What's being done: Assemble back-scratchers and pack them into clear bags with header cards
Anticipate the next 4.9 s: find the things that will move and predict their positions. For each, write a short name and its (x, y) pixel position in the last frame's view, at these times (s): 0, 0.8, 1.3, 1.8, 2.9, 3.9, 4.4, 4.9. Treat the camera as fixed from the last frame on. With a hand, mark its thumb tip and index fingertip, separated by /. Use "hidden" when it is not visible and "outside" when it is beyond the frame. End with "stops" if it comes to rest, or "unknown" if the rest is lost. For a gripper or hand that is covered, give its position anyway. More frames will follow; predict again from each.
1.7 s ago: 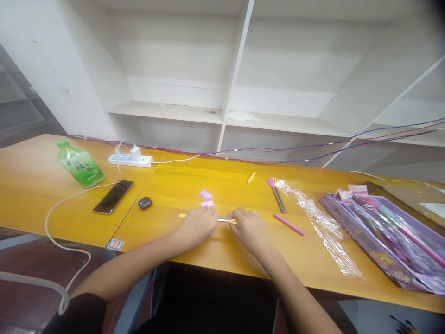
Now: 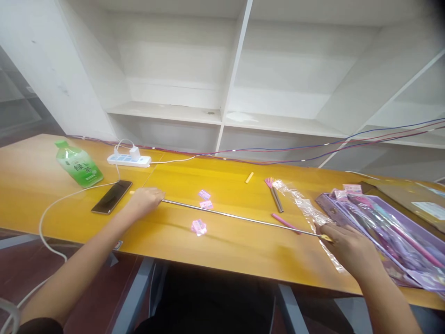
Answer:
yellow telescopic back-scratcher: (229, 216) (234, 214) (225, 217) (215, 216) (213, 219) (218, 205) (218, 207) (216, 202)
left hand: (161, 195)/(157, 201) (164, 193)/(161, 200) (174, 203)/(174, 208) (212, 217)/(213, 220) (206, 221)/(209, 222) (159, 191)/(158, 196) (157, 193)/(157, 198) (201, 201)/(202, 203)

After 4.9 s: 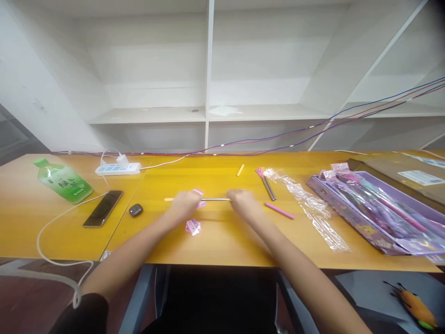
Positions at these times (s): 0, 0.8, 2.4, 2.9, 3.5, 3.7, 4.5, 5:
yellow telescopic back-scratcher: (207, 199) (215, 194) (209, 187) (201, 183) (206, 191) (211, 186) stops
clear plastic bag: (323, 225) (323, 225) hidden (137, 165) (197, 166) (193, 166) (152, 176) (155, 178)
left hand: (193, 200)/(195, 203) (201, 197)/(201, 198) (201, 198)/(207, 191) (204, 195)/(209, 197) (208, 199)/(205, 207) (205, 195)/(206, 204) (186, 180)/(190, 179) (190, 183)/(191, 181)
right hand: (235, 197)/(231, 202) (229, 188)/(231, 187) unknown

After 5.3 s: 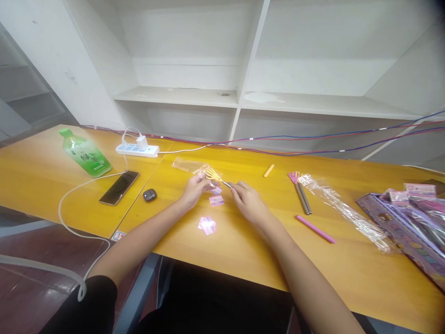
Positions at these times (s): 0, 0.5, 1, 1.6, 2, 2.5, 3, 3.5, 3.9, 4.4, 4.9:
yellow telescopic back-scratcher: (232, 187) (234, 185) (234, 183) (223, 187) (208, 176) (210, 173) (211, 180) (211, 179) (212, 175) (213, 170) (218, 170)
clear plastic bag: (191, 168) (190, 169) (194, 168) (206, 175) (190, 164) (205, 165) (208, 176) (210, 176) (210, 172) (211, 164) (217, 163)
left hand: (214, 179)/(216, 178) (215, 181)/(214, 179) (218, 181)/(213, 172) (224, 190)/(224, 186) (204, 173)/(204, 168) (231, 202)/(227, 201) (226, 205)/(225, 202) (221, 187)/(226, 196) (224, 189)/(223, 189) (226, 193)/(227, 191) (224, 201)/(223, 196)
right hand: (232, 189)/(224, 185) (234, 188)/(227, 185) (234, 184)/(237, 185) (223, 192)/(227, 191) (227, 194)/(225, 188) (224, 199)/(224, 194) (224, 195)/(222, 194) (230, 198)/(223, 195) (224, 198)/(224, 199) (224, 193)/(226, 192) (222, 197)/(227, 197)

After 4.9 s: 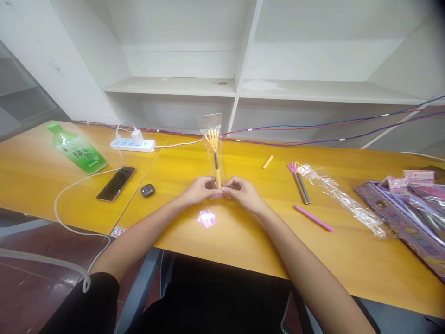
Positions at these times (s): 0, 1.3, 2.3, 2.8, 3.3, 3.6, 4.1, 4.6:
yellow telescopic back-scratcher: (216, 163) (222, 217) (220, 218) (221, 218) (221, 223) (222, 224) (217, 220) (200, 216)
clear plastic bag: (215, 156) (222, 212) (220, 214) (221, 215) (220, 218) (220, 218) (217, 215) (201, 213)
left hand: (223, 194)/(222, 190) (217, 176)/(218, 167) (214, 176)/(216, 172) (213, 172)/(214, 173) (206, 166)/(203, 165) (204, 170)/(206, 173) (215, 181)/(216, 168) (206, 177)/(211, 164)
right hand: (220, 190)/(226, 190) (218, 204)/(217, 205) (215, 205)/(219, 206) (215, 205)/(218, 206) (213, 210)/(214, 210) (213, 211)/(212, 209) (212, 203)/(215, 207) (217, 189)/(212, 176)

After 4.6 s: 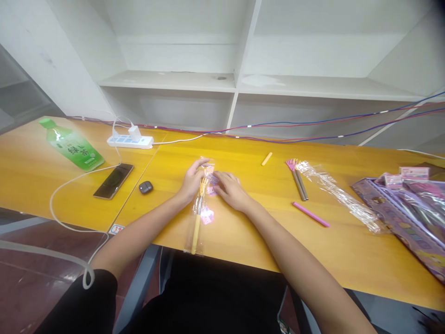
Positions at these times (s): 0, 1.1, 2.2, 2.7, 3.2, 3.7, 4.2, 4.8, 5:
yellow telescopic back-scratcher: (199, 213) (202, 218) (205, 215) (207, 216) (207, 227) stops
clear plastic bag: (200, 210) (203, 214) (205, 212) (208, 213) (208, 222) stops
pink header card: (211, 190) (218, 192) (236, 172) (232, 170) (230, 172) (225, 177) stops
left hand: (205, 174)/(210, 161) (212, 179)/(216, 164) (213, 179)/(218, 169) (217, 181)/(224, 172) (217, 180)/(225, 170) (216, 174)/(226, 171) stops
right hand: (216, 186)/(211, 173) (220, 196)/(217, 192) (233, 173)/(233, 172) (235, 168)/(234, 168) (233, 170)/(232, 169) (230, 174)/(223, 170) (228, 176)/(226, 176) (230, 175)/(222, 175) (230, 175)/(222, 176)

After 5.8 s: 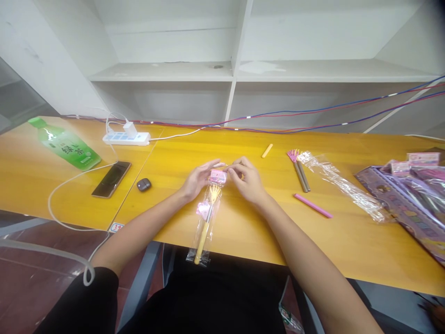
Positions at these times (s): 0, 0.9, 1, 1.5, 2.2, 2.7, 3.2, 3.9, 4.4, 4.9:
left hand: (209, 165)/(222, 161) (213, 168)/(223, 161) (217, 172)/(222, 158) (220, 176)/(220, 164) (217, 173)/(219, 167) (220, 174)/(215, 172) (221, 176)/(215, 173) (220, 176)/(215, 174) (220, 176)/(215, 173) (215, 176)/(215, 172)
right hand: (229, 169)/(223, 172) (222, 173)/(226, 161) (223, 172)/(225, 163) (225, 172)/(218, 171) (225, 173)/(223, 179) (219, 176)/(226, 184) (219, 177)/(222, 184) (219, 177)/(226, 187) (222, 177)/(226, 185) (224, 178)/(224, 185)

